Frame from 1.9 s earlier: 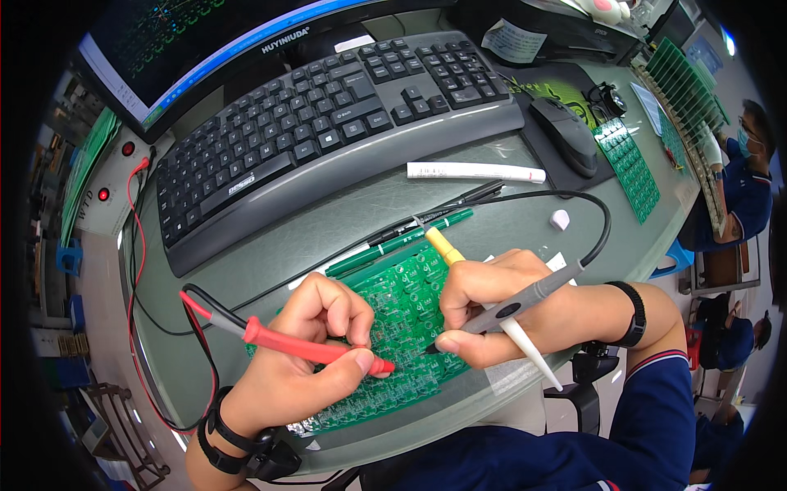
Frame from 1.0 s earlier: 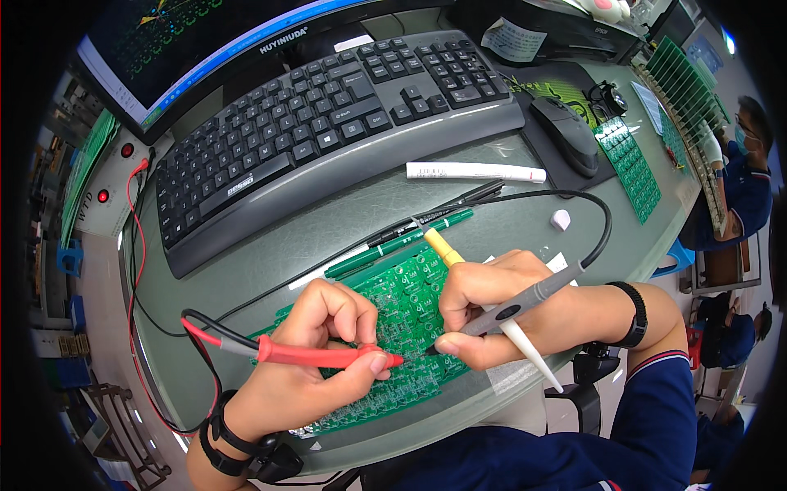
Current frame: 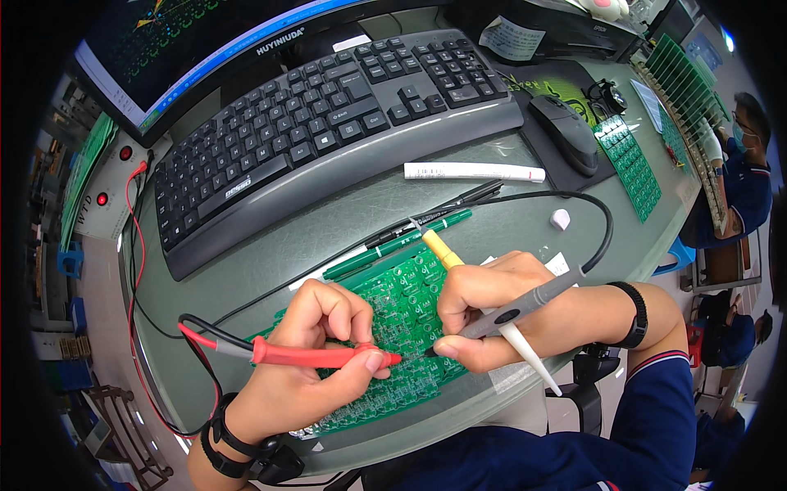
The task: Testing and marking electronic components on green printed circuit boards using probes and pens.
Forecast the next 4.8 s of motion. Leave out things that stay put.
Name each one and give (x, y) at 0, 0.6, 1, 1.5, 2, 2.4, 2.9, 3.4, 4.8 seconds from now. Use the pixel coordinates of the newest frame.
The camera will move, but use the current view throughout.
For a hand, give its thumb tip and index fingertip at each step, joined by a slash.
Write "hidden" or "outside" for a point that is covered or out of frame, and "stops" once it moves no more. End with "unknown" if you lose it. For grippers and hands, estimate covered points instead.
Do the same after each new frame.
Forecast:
red test probe: (312, 356) (310, 355) (312, 355) (310, 352) (311, 352) (312, 354) (313, 355) (313, 354) (92, 345)
grey test probe: (507, 314) (507, 318) (507, 319) (508, 312) (506, 309) (505, 309) (508, 305) (502, 294) (79, 327)
white craft knife with yellow collar: (493, 311) (492, 311) (491, 311) (493, 306) (494, 304) (493, 305) (494, 302) (494, 299) (634, 257)
green circuit board panel with grey tag: (374, 339) (374, 339) (374, 339) (374, 339) (374, 339) (374, 339) (374, 339) (374, 339) (453, 99)
left hand: (380, 358)/(343, 329) (378, 354)/(340, 329) (379, 354)/(341, 330) (376, 352)/(340, 325) (377, 351)/(340, 326) (378, 351)/(341, 326) (380, 352)/(341, 327) (380, 350)/(346, 322) (64, 305)/(81, 272)
right hand: (446, 352)/(467, 328) (446, 359)/(463, 330) (447, 357)/(461, 330) (446, 349)/(466, 324) (445, 346)/(467, 322) (444, 346)/(465, 321) (446, 346)/(469, 321) (445, 345)/(466, 319) (581, 213)/(532, 187)

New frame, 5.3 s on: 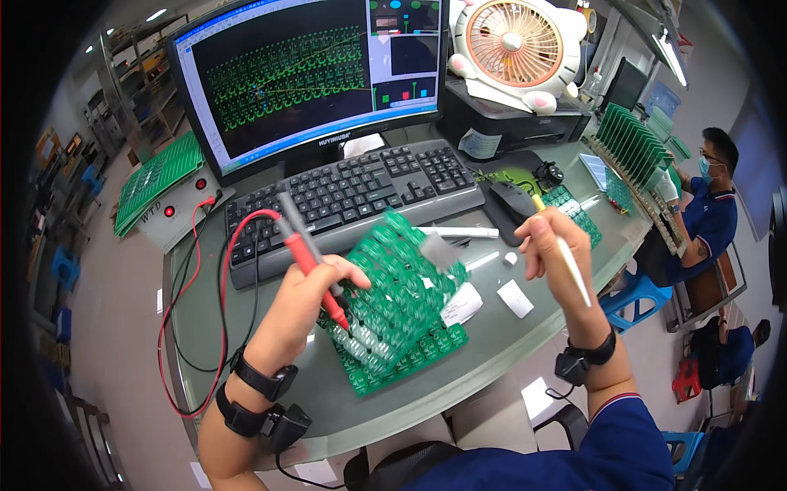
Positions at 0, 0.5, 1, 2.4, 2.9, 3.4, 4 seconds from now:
red test probe: (311, 273) (359, 288) (271, 316) (293, 333) stops
grey test probe: (307, 242) (376, 261) (429, 309) (420, 315) stops
white craft knife with yellow collar: (561, 245) (433, 284) (432, 318) (415, 317) stops
green circuit board panel with grey tag: (391, 292) (393, 333) stops
left hand: (338, 263)/(361, 278) (384, 301)/(384, 319) (296, 297)/(310, 322) (338, 344)/(315, 323) (342, 346)/(318, 325) unknown
right hand: (528, 222)/(516, 237) (398, 294)/(394, 263) (394, 338)/(406, 328) (382, 342)/(391, 327) stops

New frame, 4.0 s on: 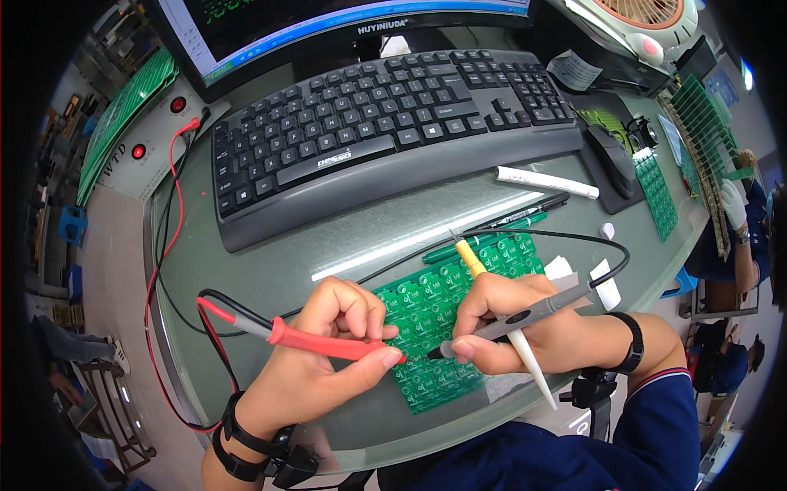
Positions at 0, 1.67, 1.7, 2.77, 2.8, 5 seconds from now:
grey test probe: (515, 319) (514, 320) (514, 320) (513, 319) (513, 320) (511, 337)
right hand: (456, 355)/(474, 334) (454, 355)/(472, 334) (454, 355)/(472, 334) (453, 353)/(470, 332) (453, 353)/(470, 332) (454, 370)/(468, 349)

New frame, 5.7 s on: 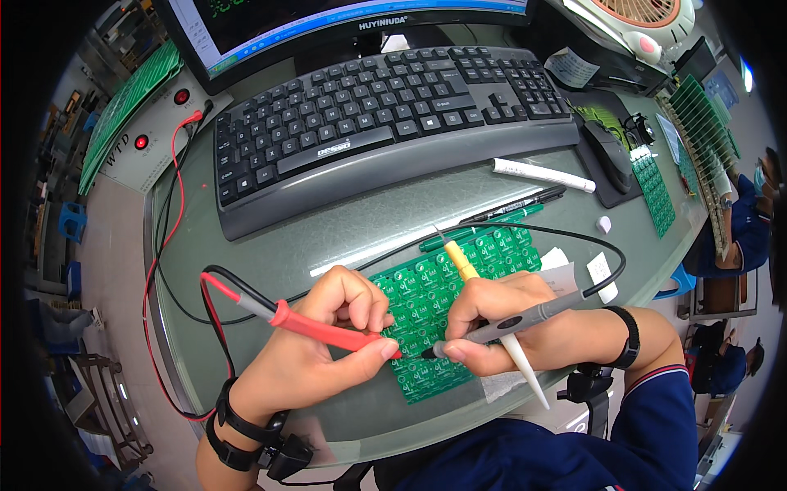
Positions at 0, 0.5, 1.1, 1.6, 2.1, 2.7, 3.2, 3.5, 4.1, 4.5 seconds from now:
red test probe: (326, 334) (327, 335) (328, 336) (328, 339) (335, 368) (315, 327) (316, 326) (320, 331) (324, 335) (326, 335)
grey test probe: (507, 324) (506, 324) (506, 323) (507, 320) (509, 343) (509, 332) (509, 330) (508, 329) (515, 315) (512, 317)
left hand: (396, 351)/(357, 320) (396, 353)/(362, 325) (396, 353)/(362, 325) (398, 352)/(362, 328) (399, 366)/(370, 346) (380, 343)/(347, 312) (382, 339)/(345, 307) (391, 348)/(352, 314) (392, 352)/(354, 319) (397, 357)/(353, 319)

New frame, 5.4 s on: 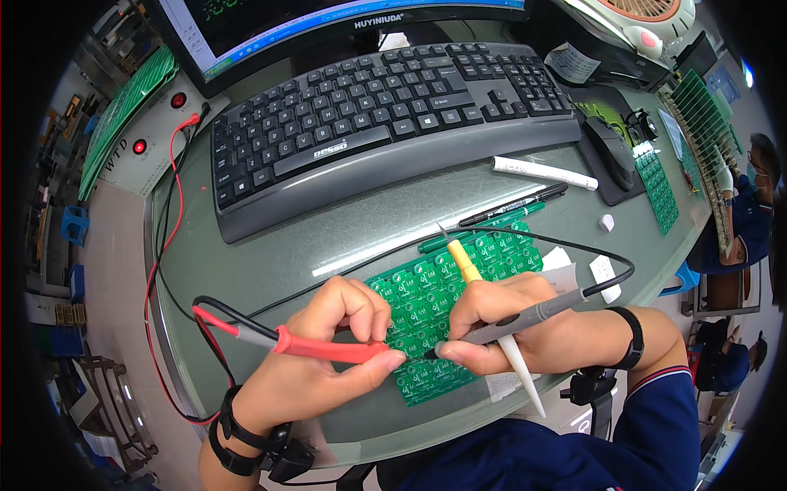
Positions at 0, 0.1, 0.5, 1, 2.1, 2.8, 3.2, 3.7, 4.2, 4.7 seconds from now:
red test probe: (328, 351) (328, 352) (320, 332) (316, 332) (304, 324) (309, 325) stops
left hand: (400, 359)/(360, 332) (402, 359)/(364, 335) (393, 352)/(352, 323) (386, 338)/(344, 312) (371, 330)/(335, 303) (375, 333)/(337, 305) (380, 335)/(338, 305) (386, 340)/(343, 311) (385, 341)/(345, 310) unknown

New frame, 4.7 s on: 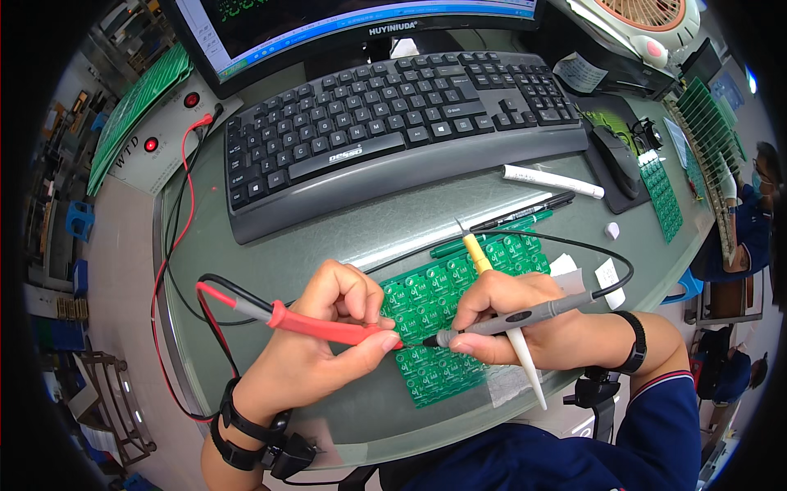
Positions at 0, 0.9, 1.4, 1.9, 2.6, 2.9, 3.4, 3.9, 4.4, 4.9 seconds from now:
red test probe: (325, 330) (324, 328) (322, 328) (321, 328) (332, 341) (334, 342) (331, 340) (334, 348) stops

